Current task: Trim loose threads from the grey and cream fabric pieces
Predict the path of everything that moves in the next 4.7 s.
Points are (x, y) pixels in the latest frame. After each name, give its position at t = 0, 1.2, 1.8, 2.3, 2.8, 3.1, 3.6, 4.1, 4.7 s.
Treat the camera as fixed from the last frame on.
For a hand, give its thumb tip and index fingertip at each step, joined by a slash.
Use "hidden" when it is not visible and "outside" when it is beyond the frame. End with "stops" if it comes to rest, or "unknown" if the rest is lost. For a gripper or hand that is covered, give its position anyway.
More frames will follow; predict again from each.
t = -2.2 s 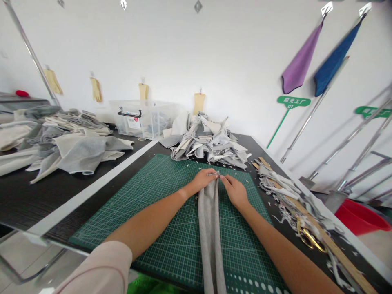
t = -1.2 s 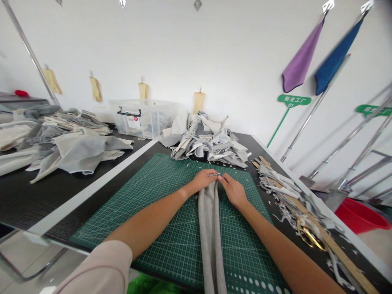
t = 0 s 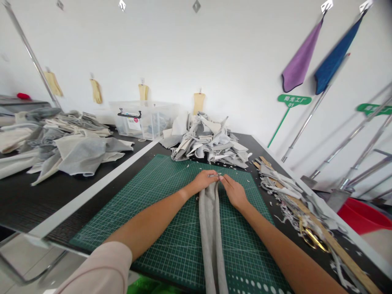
grey fabric piece: (211, 229) (211, 227) (220, 225) (206, 171) (208, 176) (201, 181) (205, 189) (202, 188) (206, 188)
blue-handled thread snips: (220, 176) (223, 177) (219, 180) (227, 183) (242, 183) (235, 184) (227, 183) stops
left hand: (219, 178)/(219, 179) (219, 177)/(219, 179) (214, 167)/(215, 169) (184, 142)/(186, 144) (178, 157)/(177, 157) unknown
right hand: (222, 178)/(224, 186) (225, 175)/(225, 185) (215, 183)/(218, 188) (229, 185)/(230, 185) (247, 187)/(245, 185) (233, 193)/(238, 194) (224, 190)/(230, 194) (223, 190)/(223, 188) (224, 186)/(226, 185)

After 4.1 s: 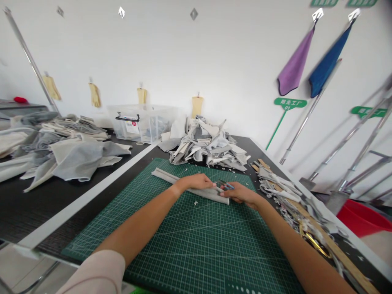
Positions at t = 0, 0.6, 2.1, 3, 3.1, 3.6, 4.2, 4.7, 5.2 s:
grey fabric piece: (201, 193) (205, 192) (208, 196) (210, 196) (210, 197) (210, 197) (207, 193) stops
left hand: (216, 186)/(207, 191) (216, 184)/(213, 187) (218, 183)/(216, 187) (218, 183)/(217, 186) (220, 186)/(218, 184) (219, 183)/(218, 186) (215, 177)/(214, 181) stops
right hand: (222, 194)/(222, 192) (223, 190)/(225, 190) (223, 183)/(222, 181) (222, 183)/(221, 185) (222, 182)/(221, 185) (222, 183)/(227, 190) (222, 181)/(221, 187) (220, 183)/(223, 192) (220, 184)/(223, 191)

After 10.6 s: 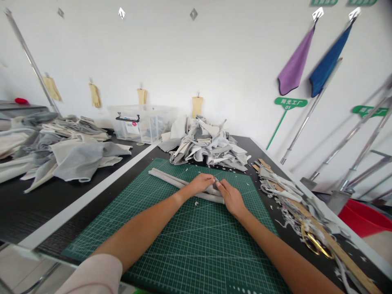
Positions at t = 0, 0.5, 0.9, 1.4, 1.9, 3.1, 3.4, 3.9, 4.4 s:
grey fabric piece: (205, 195) (205, 196) (206, 195) (206, 191) (207, 176) (211, 192) (212, 193) (215, 160) (211, 174)
blue-handled thread snips: (219, 182) (219, 183) (220, 180) (222, 183) (224, 188) (233, 175) (229, 176) (265, 156) (242, 168)
left hand: (215, 180)/(215, 185) (215, 180)/(215, 185) (215, 178)/(217, 183) (214, 173)/(215, 176) (208, 155)/(209, 156) (216, 127)/(219, 127) (217, 129)/(221, 127) (200, 115)/(204, 115) (207, 114)/(209, 114)
right hand: (220, 184)/(221, 191) (220, 183)/(221, 192) (224, 180)/(222, 190) (218, 185)/(219, 190) (217, 181)/(223, 191) (225, 174)/(225, 181) (222, 178)/(232, 192) (257, 159)/(267, 168) (230, 169)/(237, 176)

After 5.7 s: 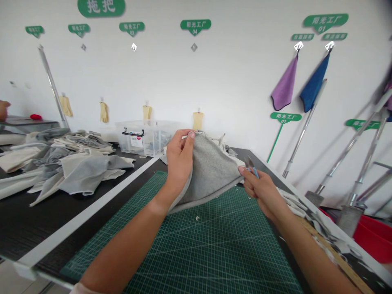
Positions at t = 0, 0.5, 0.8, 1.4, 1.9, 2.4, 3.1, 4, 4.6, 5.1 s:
grey fabric piece: (208, 171) (204, 184) (201, 173) (203, 185) (203, 173) (214, 176) (203, 218) (200, 221) stops
blue-handled thread snips: (252, 168) (239, 188) (241, 181) (232, 188) (246, 173) (261, 165) (233, 181) (229, 190) stops
left hand: (195, 134)/(197, 135) (191, 131)/(192, 131) (184, 127)/(186, 127) (189, 132)/(192, 130) (183, 127)/(185, 127) (186, 150)/(190, 146) (225, 183)/(225, 190) (222, 200)/(217, 201) stops
right hand: (242, 169)/(250, 182) (231, 190)/(241, 205) (233, 188)/(239, 196) (224, 190)/(237, 202) (235, 178)/(246, 189) (247, 168)/(257, 179) (226, 183)/(232, 191) (222, 194)/(223, 196) stops

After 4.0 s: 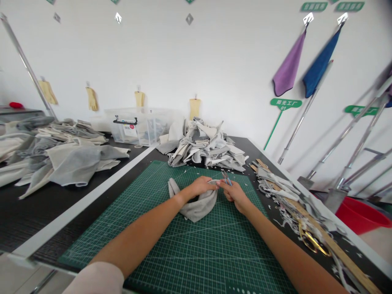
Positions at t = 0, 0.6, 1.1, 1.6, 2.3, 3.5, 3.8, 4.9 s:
blue-handled thread snips: (227, 178) (228, 179) (228, 178) (226, 179) (217, 181) (217, 182) (217, 181) (224, 190)
left hand: (220, 188)/(214, 189) (219, 187)/(216, 191) (218, 187)/(213, 191) (217, 182)/(213, 185) (216, 178)/(216, 183) (215, 180)/(215, 185) (215, 179)/(215, 185) (217, 174)/(217, 172)
right hand: (219, 182)/(220, 184) (221, 183)/(219, 185) (220, 183)/(219, 185) (220, 182)/(219, 182) (221, 180)/(220, 191) (219, 183)/(217, 191) (219, 183)/(217, 191) (219, 174)/(219, 184)

